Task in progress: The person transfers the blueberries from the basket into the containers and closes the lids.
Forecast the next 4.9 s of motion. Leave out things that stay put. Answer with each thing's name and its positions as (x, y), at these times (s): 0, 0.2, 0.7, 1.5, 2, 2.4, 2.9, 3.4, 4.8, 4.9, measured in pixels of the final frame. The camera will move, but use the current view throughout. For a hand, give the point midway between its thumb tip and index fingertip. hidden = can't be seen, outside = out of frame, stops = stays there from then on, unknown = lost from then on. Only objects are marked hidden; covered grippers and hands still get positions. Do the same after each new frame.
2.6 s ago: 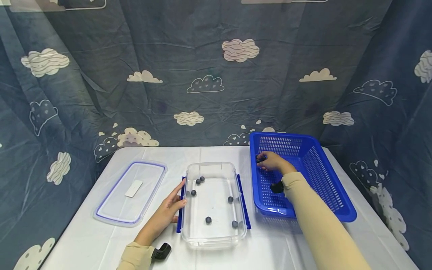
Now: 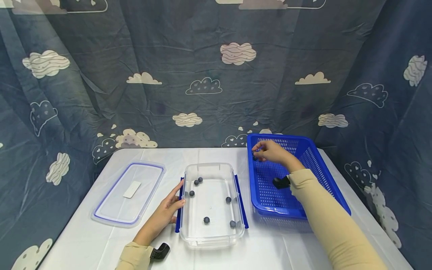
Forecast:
dark blueberry: (254, 153) (253, 152) (248, 150) (231, 156) (220, 162) (213, 167) (207, 171) (210, 178) stops
right hand: (259, 153) (259, 153) (255, 151) (238, 156) (227, 161) (219, 166) (213, 171) (217, 169) (240, 153) (242, 152)

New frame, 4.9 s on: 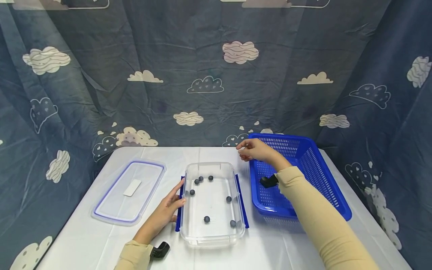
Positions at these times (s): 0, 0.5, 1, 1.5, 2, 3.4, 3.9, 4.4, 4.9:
right hand: (244, 151) (259, 147) (269, 154) (267, 158) (267, 159) (265, 161) (261, 162) (264, 159) (264, 153)

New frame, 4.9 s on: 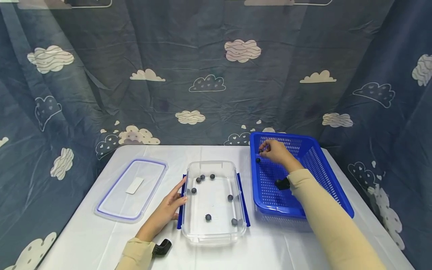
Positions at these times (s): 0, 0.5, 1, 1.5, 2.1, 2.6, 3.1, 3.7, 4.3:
dark blueberry: (261, 150) (257, 148) (248, 146) (234, 149) (226, 151) (215, 157) (209, 173) (197, 185) (197, 185)
right hand: (266, 152) (263, 150) (254, 147) (241, 151) (233, 152) (222, 159) (216, 174) (219, 170) (228, 162)

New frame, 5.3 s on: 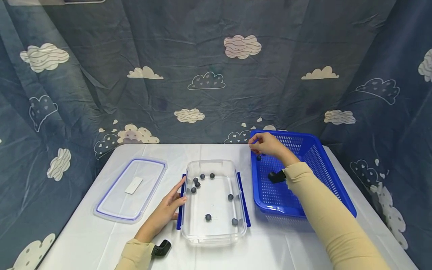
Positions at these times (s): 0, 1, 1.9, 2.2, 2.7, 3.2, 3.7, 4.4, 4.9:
dark blueberry: (259, 157) (259, 157) (258, 159) (258, 159) (262, 158) (264, 155) (263, 151) (258, 147) (252, 146)
right hand: (255, 146) (264, 157) (263, 161) (264, 162) (268, 160) (269, 156) (269, 152) (263, 147) (258, 147)

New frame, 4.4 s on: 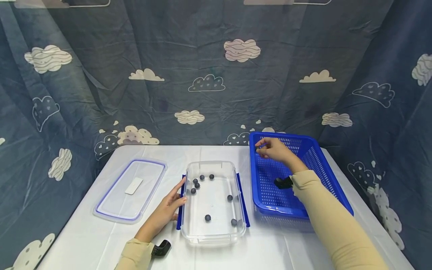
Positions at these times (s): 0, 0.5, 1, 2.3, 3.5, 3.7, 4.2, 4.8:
dark blueberry: (257, 149) (251, 147) (244, 148) (214, 162) (201, 183) stops
right hand: (262, 149) (257, 149) (249, 150) (220, 163) (216, 169) (218, 167) (227, 160) (243, 151)

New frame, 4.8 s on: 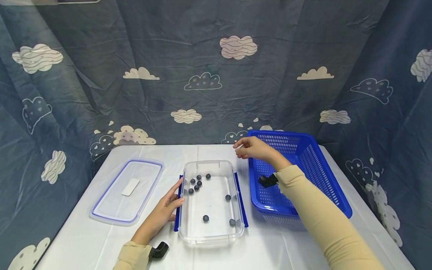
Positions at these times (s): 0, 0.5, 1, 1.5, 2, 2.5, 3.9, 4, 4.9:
right hand: (240, 150) (256, 143) (268, 146) (267, 153) (266, 155) (265, 156) (266, 157) (265, 156) (261, 150)

